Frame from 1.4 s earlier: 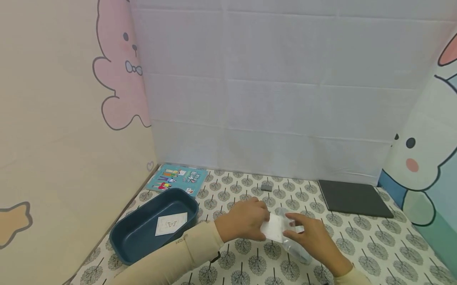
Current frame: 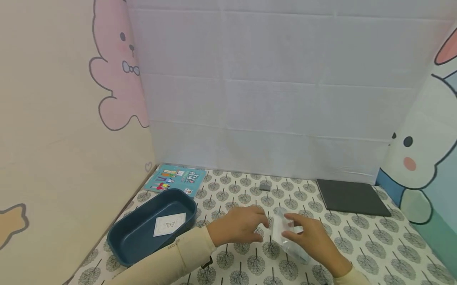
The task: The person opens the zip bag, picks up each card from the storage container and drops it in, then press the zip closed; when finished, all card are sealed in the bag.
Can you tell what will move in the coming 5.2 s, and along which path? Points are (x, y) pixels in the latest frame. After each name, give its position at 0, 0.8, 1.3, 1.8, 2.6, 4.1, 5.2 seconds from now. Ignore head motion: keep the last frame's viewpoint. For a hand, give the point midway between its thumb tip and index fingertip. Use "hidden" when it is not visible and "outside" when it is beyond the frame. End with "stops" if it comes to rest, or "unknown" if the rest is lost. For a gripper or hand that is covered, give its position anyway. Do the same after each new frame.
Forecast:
white printed card: (169, 224) (169, 224) (169, 224) (169, 224) (175, 223) (175, 222) (212, 208)
left hand: (264, 236) (271, 244) (233, 220) (185, 211) (173, 223) (169, 223) (204, 217)

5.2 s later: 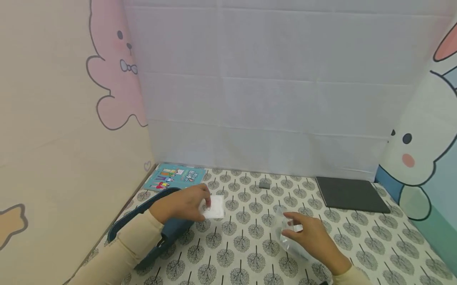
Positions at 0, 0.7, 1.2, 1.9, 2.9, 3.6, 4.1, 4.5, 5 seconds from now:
clear plastic zip bag: (293, 239) (293, 240) (293, 240) (295, 242) (292, 240) (290, 239) (282, 230) (270, 222) (270, 219)
white printed card: (212, 207) (268, 227) (275, 227) (272, 227) (281, 229) (288, 238) (277, 231) (268, 225) (269, 226)
left hand: (204, 215) (258, 233) (269, 236) (249, 234) (265, 235) (269, 220) (265, 214) (258, 207) (255, 203)
right hand: (281, 224) (281, 223) (280, 223) (282, 223) (281, 224) (277, 224) (278, 224) (286, 218) (291, 209)

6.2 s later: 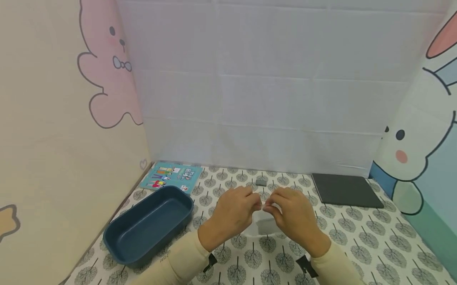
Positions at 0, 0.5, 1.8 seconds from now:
clear plastic zip bag: (264, 222) (268, 228) (261, 240)
white printed card: (268, 226) (269, 236) (269, 248)
left hand: (258, 206) (253, 205) (249, 236)
right hand: (264, 207) (276, 211) (266, 229)

